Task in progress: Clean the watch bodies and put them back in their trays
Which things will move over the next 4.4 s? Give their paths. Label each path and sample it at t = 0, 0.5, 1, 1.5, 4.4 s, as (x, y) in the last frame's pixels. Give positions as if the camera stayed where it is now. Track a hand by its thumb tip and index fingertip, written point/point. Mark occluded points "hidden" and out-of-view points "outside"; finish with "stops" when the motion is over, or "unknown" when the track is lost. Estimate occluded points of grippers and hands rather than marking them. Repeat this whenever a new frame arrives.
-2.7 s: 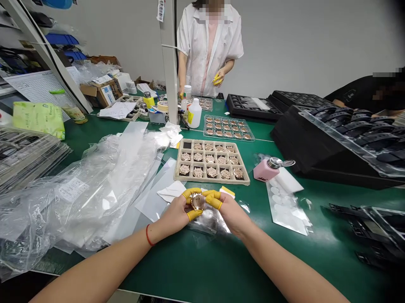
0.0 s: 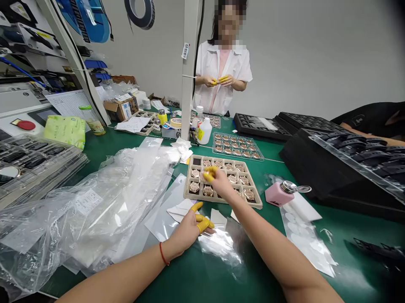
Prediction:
rose-gold watch body: (209, 173) (197, 161) (197, 161) (197, 161) hidden
clear plastic watch tray: (237, 146) (237, 146) (237, 146) (237, 146) (249, 227)
rose-gold watch body: (256, 156) (256, 156) (256, 156) (256, 156) (250, 282)
rose-gold watch body: (247, 154) (247, 154) (247, 154) (247, 154) (232, 260)
rose-gold watch body: (237, 152) (237, 152) (237, 152) (237, 152) (212, 231)
clear plastic sheet: (218, 246) (216, 234) (152, 182) hidden outside
left hand: (213, 220)/(204, 205) (196, 204)/(189, 195) (153, 184)/(149, 169) unknown
right hand: (203, 175)/(202, 173) (224, 166)/(223, 163) (234, 186)/(232, 186) (222, 191)/(221, 190) (280, 179)/(266, 175)

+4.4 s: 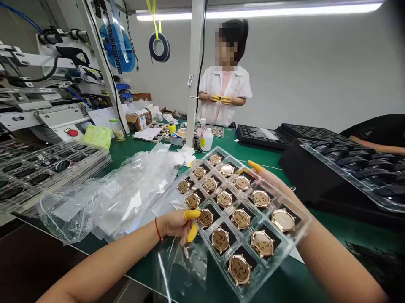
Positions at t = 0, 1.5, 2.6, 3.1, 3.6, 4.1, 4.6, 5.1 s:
clear plastic watch tray: (235, 215) (220, 181) stops
rose-gold watch body: (239, 269) (242, 192) (205, 229) (201, 221) (200, 215) (204, 220) (204, 219) (208, 230)
rose-gold watch body: (220, 240) (232, 190) stops
rose-gold watch body: (206, 218) (220, 188) stops
clear plastic sheet: (181, 265) (205, 251) stops
left hand: (199, 212)/(190, 231) (212, 215)/(214, 206) (214, 233)/(218, 216) (208, 227)/(210, 207) (208, 218)/(205, 200) (205, 209)/(209, 210) (211, 222)/(209, 204) (214, 232)/(217, 214)
right hand: (252, 171)/(244, 169) (236, 192)/(241, 194) (210, 224)/(205, 225) (225, 213)/(221, 209) (220, 224)/(217, 213) (224, 215)/(220, 208) (222, 212)/(224, 216) (213, 213)/(214, 222)

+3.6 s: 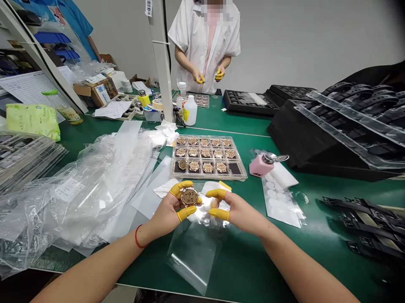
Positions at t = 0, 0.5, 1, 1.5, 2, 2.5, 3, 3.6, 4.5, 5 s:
rose-gold watch body: (189, 197) (193, 200) (193, 199) (197, 209) (197, 210) (199, 207) (200, 207) (200, 207) (202, 208) (235, 167)
small white and yellow card: (225, 187) (225, 187) (225, 187) (225, 187) (225, 187) (221, 189) hidden hidden hidden (225, 198)
left hand: (196, 208)/(191, 185) (191, 197)/(197, 195) (200, 209)/(197, 187) (204, 221)/(206, 198) (203, 221)/(206, 198) (206, 219)/(205, 199) (209, 217)/(207, 200) (209, 217)/(210, 202) (210, 219)/(209, 197) (205, 214)/(207, 203)
right hand: (210, 210)/(206, 197) (214, 200)/(209, 194) (211, 198)/(214, 202) (200, 203)/(203, 211) (198, 203)/(201, 210) (224, 197)/(223, 188) (224, 193)/(220, 195) (213, 201)/(206, 201) (216, 201)/(212, 191) (234, 163)/(230, 162)

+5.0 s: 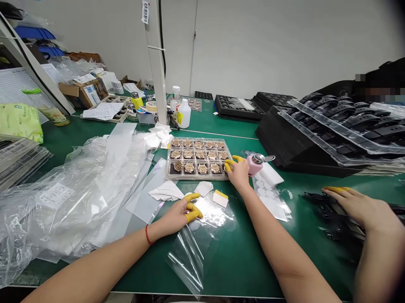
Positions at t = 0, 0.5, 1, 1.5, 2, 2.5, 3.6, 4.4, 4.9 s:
rose-gold watch body: (216, 168) (203, 186) (193, 201) (193, 202) (187, 193) (193, 203) (198, 209) stops
left hand: (202, 213)/(203, 202) (201, 207)/(195, 185) (199, 211)/(197, 193) (199, 211)/(197, 193) (194, 203)/(189, 184) (198, 211)/(198, 195) (203, 219)/(202, 201) (204, 217)/(203, 201) (206, 217)/(204, 202)
right hand: (227, 163)/(224, 163) (200, 183)/(203, 176) (207, 192)/(207, 194) (202, 195)/(199, 197) (199, 209)/(198, 215) (204, 212)/(208, 214) (204, 204)/(203, 207) (205, 204)/(201, 204) (208, 215)/(196, 217)

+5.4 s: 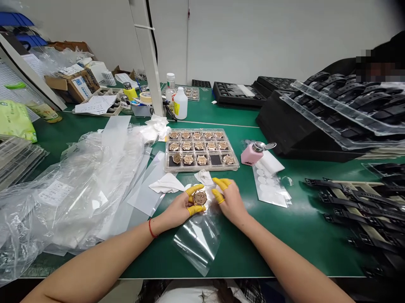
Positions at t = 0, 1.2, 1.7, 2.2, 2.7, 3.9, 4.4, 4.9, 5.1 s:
rose-gold watch body: (199, 198) (215, 158) stops
rose-gold watch body: (202, 160) (192, 191) (194, 194) (187, 186) (187, 183) (196, 195) stops
clear plastic sheet: (198, 240) (198, 240) (198, 240) (198, 226) (194, 241) stops
small white wiping cloth: (203, 178) (201, 175) (201, 191) (201, 177) stops
left hand: (207, 208)/(205, 186) (201, 199)/(197, 183) (202, 203)/(199, 188) (192, 194)/(185, 177) (196, 190)/(188, 175) (201, 206)/(201, 187) stops
right hand: (213, 192)/(210, 183) (200, 181)/(200, 179) (194, 195)/(191, 199) (208, 177)/(203, 188) (205, 193)/(202, 186) (201, 191)/(202, 197) (198, 192)/(198, 195) (198, 193)/(199, 197) (210, 189)/(209, 188)

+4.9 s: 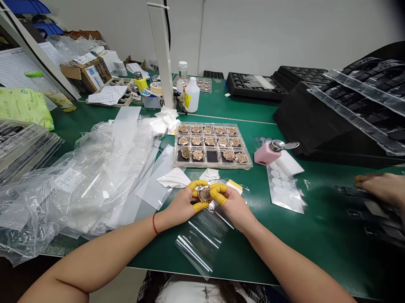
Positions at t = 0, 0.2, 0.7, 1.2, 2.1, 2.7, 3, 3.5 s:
clear plastic sheet: (201, 242) (201, 242) (201, 242) (201, 242) (201, 242) (201, 242) (229, 160) (303, 128)
left hand: (209, 205)/(208, 185) (210, 203)/(207, 184) (213, 204)/(210, 187) (215, 204)/(213, 188) (213, 207)/(213, 185) (190, 184)/(176, 153) (159, 231)/(165, 202) (205, 201)/(207, 200)
right hand: (208, 191)/(208, 196) (220, 188)/(219, 186) (222, 196)/(217, 194) (217, 192)/(209, 188) (209, 186)/(206, 175) (195, 179)/(190, 170) (221, 157)/(226, 143) (293, 129)/(295, 125)

